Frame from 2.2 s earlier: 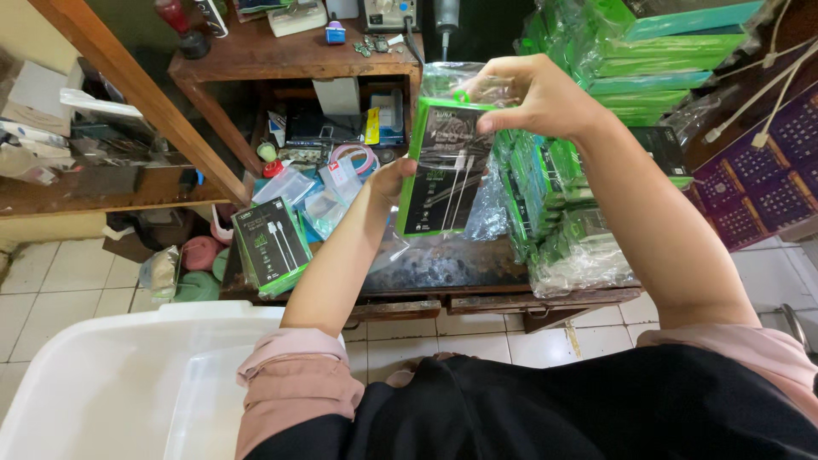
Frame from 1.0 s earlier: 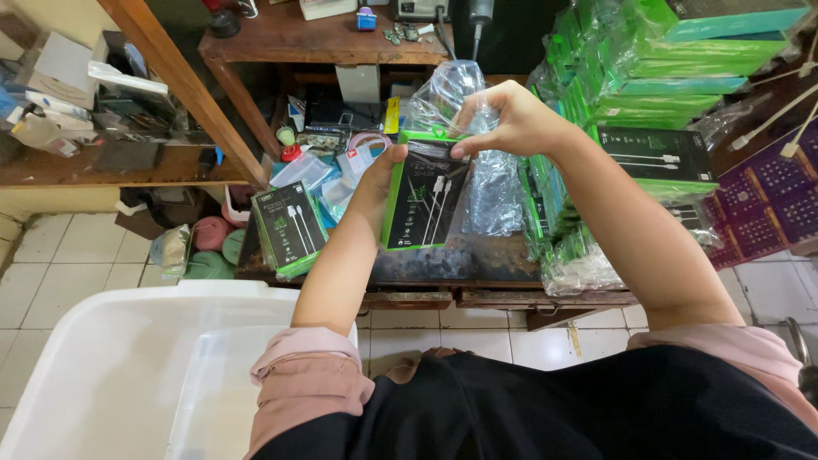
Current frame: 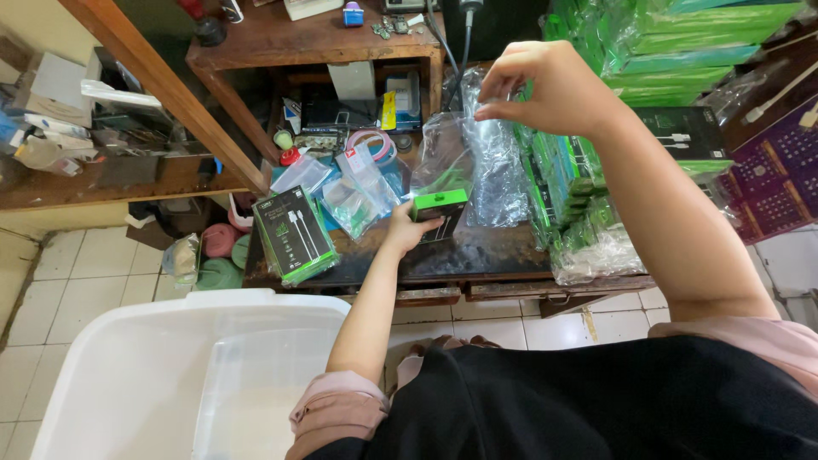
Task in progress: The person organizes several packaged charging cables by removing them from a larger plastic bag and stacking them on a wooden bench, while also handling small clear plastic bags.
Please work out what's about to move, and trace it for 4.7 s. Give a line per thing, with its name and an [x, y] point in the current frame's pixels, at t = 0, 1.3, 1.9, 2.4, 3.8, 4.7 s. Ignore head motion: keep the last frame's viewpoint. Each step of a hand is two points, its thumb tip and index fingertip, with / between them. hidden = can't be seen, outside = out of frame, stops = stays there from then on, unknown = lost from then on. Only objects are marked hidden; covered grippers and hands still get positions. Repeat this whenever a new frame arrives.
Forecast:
black and green charging cable box: [438, 215] [435, 218] [436, 219] [429, 215] [410, 209] [278, 228]
clear plastic sleeve: [446, 160] [435, 174] [433, 185] [424, 155] [407, 191] [274, 219]
left hand: [441, 221]/[434, 205] [436, 228]/[431, 213] [439, 229]/[434, 216] [420, 202]/[416, 194] [400, 219]/[390, 224] [289, 244]/[266, 257]
right hand: [478, 119]/[486, 98] [441, 147]/[443, 132] [403, 162]/[406, 155] [450, 202]/[450, 173] [431, 218]/[433, 222] [315, 240]/[339, 256]

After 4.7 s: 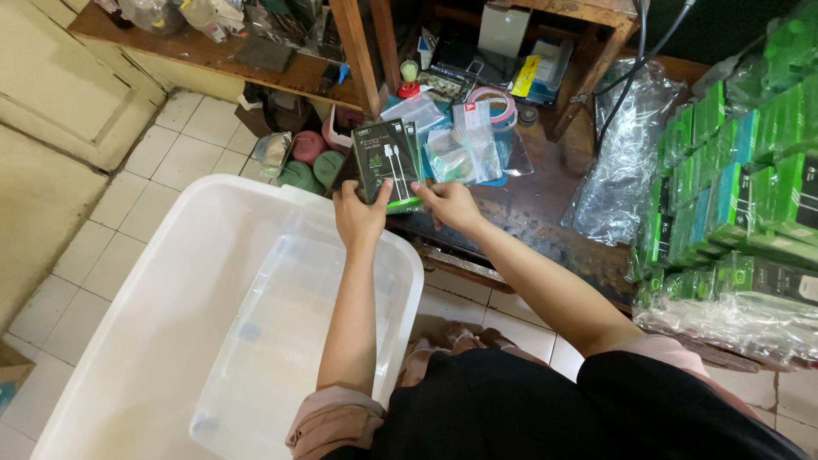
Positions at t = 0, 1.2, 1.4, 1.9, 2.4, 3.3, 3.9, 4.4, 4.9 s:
black and green charging cable box: [790, 198] [790, 198] [790, 198] [790, 198] [790, 198] [790, 198] [790, 198] outside outside
crinkled clear plastic wrapper: hidden hidden hidden hidden outside outside outside outside [802, 223]
clear plastic bag: [476, 153] [465, 152] [470, 149] [518, 176] [615, 161] [709, 162] [664, 165] [536, 209] [693, 218]
left hand: [391, 183]/[362, 187] [455, 229]/[452, 224] [478, 223]/[481, 221] [494, 159]/[497, 158] [508, 130]/[519, 126] [593, 178]/[617, 186] [572, 143]/[566, 139] [484, 160]/[470, 147] [631, 200]/[628, 156]
right hand: [414, 188]/[429, 213] [479, 158]/[483, 161] [481, 162]/[489, 164] [516, 196]/[519, 195] [634, 168]/[624, 177] [746, 155]/[713, 161] [635, 210]/[626, 217] [801, 212]/outside [755, 248]/[797, 203]

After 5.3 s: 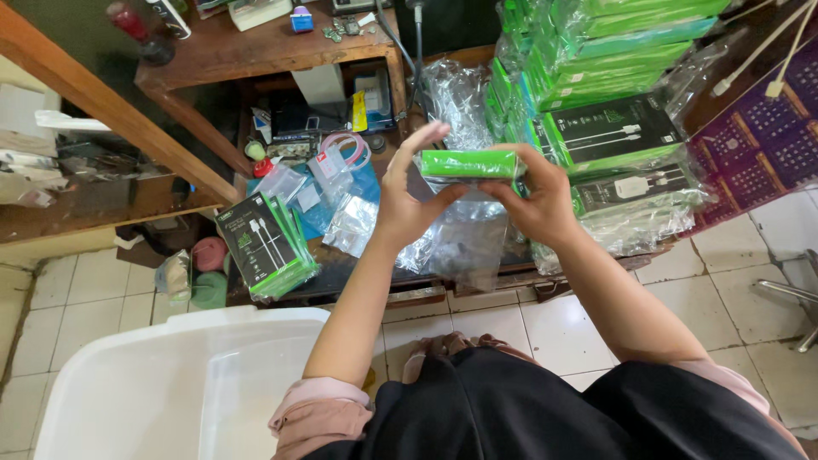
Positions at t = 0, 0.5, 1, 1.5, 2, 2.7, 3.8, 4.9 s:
black and green charging cable box: [469, 169] [429, 182] [435, 191] [447, 228] [482, 209] [496, 224] [480, 219] [487, 217]
crinkled clear plastic wrapper: [469, 192] [427, 180] [443, 139] [462, 120] [451, 69] [468, 106] [456, 125] [456, 125]
clear plastic bag: [371, 233] [371, 233] [371, 233] [371, 233] [371, 233] [371, 233] [371, 233] [385, 257]
left hand: [465, 185]/[428, 124] [394, 145]/[393, 142] [426, 106]/[424, 109] [437, 66]/[435, 71] [492, 132]/[489, 115] [502, 143]/[489, 120] [468, 174]/[478, 178] [406, 255]/[391, 245]
right hand: [483, 187]/[490, 154] [426, 235]/[425, 217] [442, 239]/[428, 230] [461, 242]/[439, 231] [493, 220]/[488, 214] [509, 206]/[515, 208] [520, 204]/[528, 189] [485, 231]/[494, 214]

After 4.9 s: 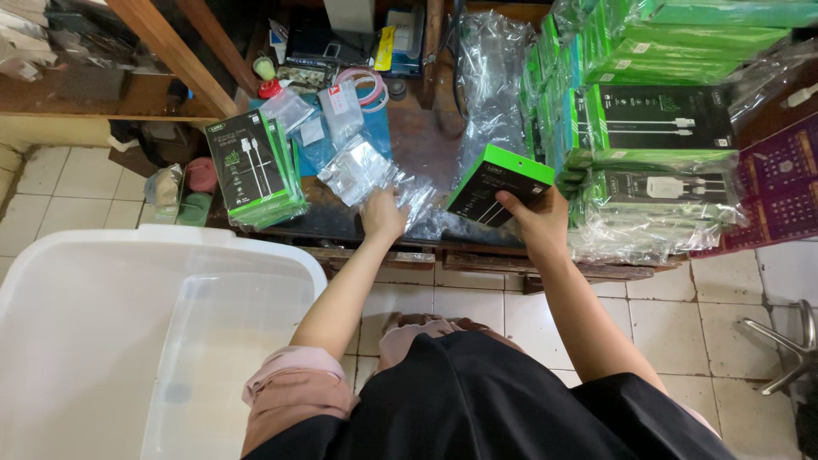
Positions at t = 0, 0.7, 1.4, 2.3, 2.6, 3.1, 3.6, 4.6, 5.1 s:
black and green charging cable box: [500, 188] [505, 191] [499, 196] [496, 175] [504, 171] [502, 172] [503, 171] [497, 195] [489, 196]
clear plastic bag: [396, 192] [404, 194] [399, 202] [447, 165] [441, 179] [441, 180] [437, 181] [458, 170] [464, 170]
left hand: [409, 208]/[396, 195] [435, 230]/[408, 192] [357, 193]/[334, 177] [459, 111]/[468, 106] [469, 125]/[465, 124] [471, 117]/[478, 110] [462, 116]/[457, 106] [478, 144]/[479, 137] [477, 149]/[476, 141]
right hand: [501, 195]/[515, 180] [508, 193]/[522, 179] [501, 198]/[513, 187] [500, 193]/[502, 155] [507, 183]/[512, 147] [506, 185]/[510, 151] [503, 187]/[510, 156] [506, 224]/[509, 184] [508, 212]/[505, 174]

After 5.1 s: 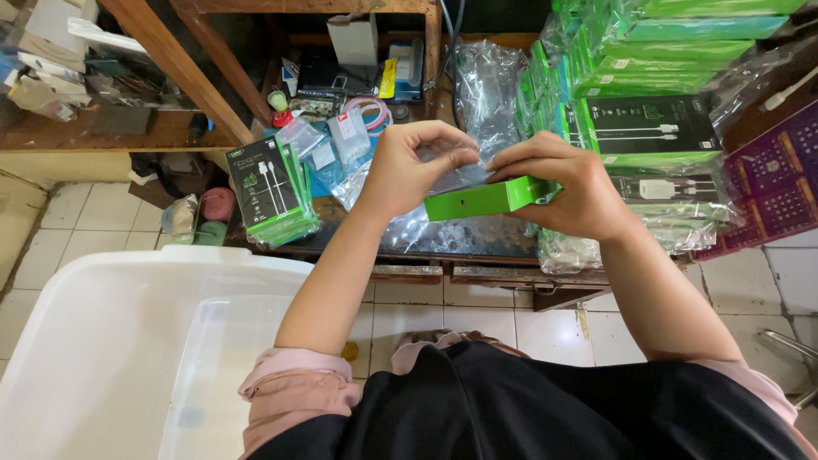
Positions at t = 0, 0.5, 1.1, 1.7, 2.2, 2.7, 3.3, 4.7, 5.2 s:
black and green charging cable box: [486, 201] [485, 207] [504, 216] [600, 65] [574, 65] [553, 75] [541, 88] [538, 97] [534, 100]
clear plastic bag: [460, 176] [452, 184] [457, 179] [461, 178] [469, 171] [461, 190] [443, 188] [439, 194] [435, 205]
left hand: [473, 158]/[471, 150] [469, 139]/[473, 133] [458, 129]/[454, 123] [463, 144]/[455, 127] [463, 142]/[450, 123] [467, 150]/[460, 128] [452, 135]/[447, 113] [446, 133]/[440, 100] [457, 159]/[477, 134]
right hand: [505, 215]/[499, 180] [504, 219]/[492, 187] [523, 235]/[505, 200] [625, 78]/[658, 29] [597, 81]/[645, 52] [579, 92]/[608, 64] [568, 102]/[597, 70] [559, 116]/[599, 77] [556, 110]/[585, 58]

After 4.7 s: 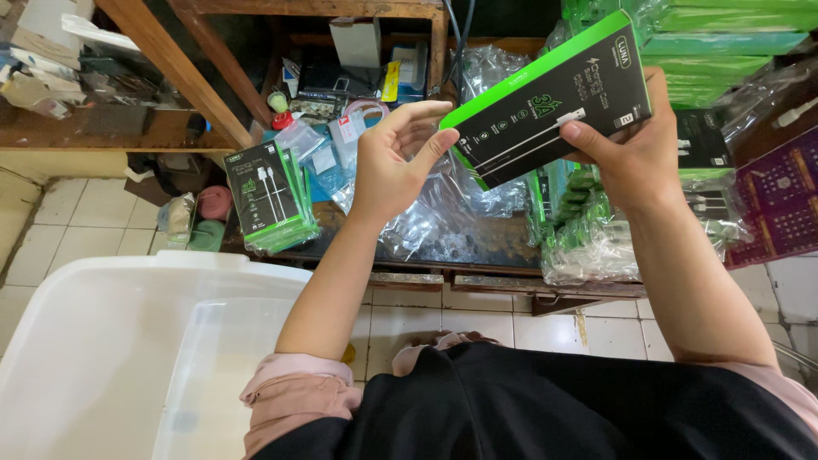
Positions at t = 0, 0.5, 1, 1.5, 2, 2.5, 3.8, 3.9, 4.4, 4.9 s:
black and green charging cable box: [547, 102] [543, 106] [511, 128] [509, 121] [512, 114] [498, 134] [480, 143] [484, 139] [477, 175] [481, 187]
clear plastic bag: [445, 198] [441, 210] [466, 215] [485, 176] [500, 144] [506, 98] [498, 71] [498, 67] [506, 89] [499, 122]
left hand: [453, 137]/[448, 104] [464, 164]/[484, 139] [463, 178]/[540, 123] [458, 166]/[535, 138] [446, 197]/[534, 166] [433, 186]/[523, 150] [457, 167]/[489, 122] [473, 171]/[482, 134] [467, 199]/[471, 175] [473, 207]/[476, 187]
right hand: [568, 122]/[609, 84] [564, 116]/[595, 65] [534, 128]/[548, 37] [529, 114]/[549, 33] [536, 101]/[561, 26] [528, 106]/[544, 55] [499, 113]/[511, 88] [502, 105]/[517, 86] outside [499, 76]/[505, 54]

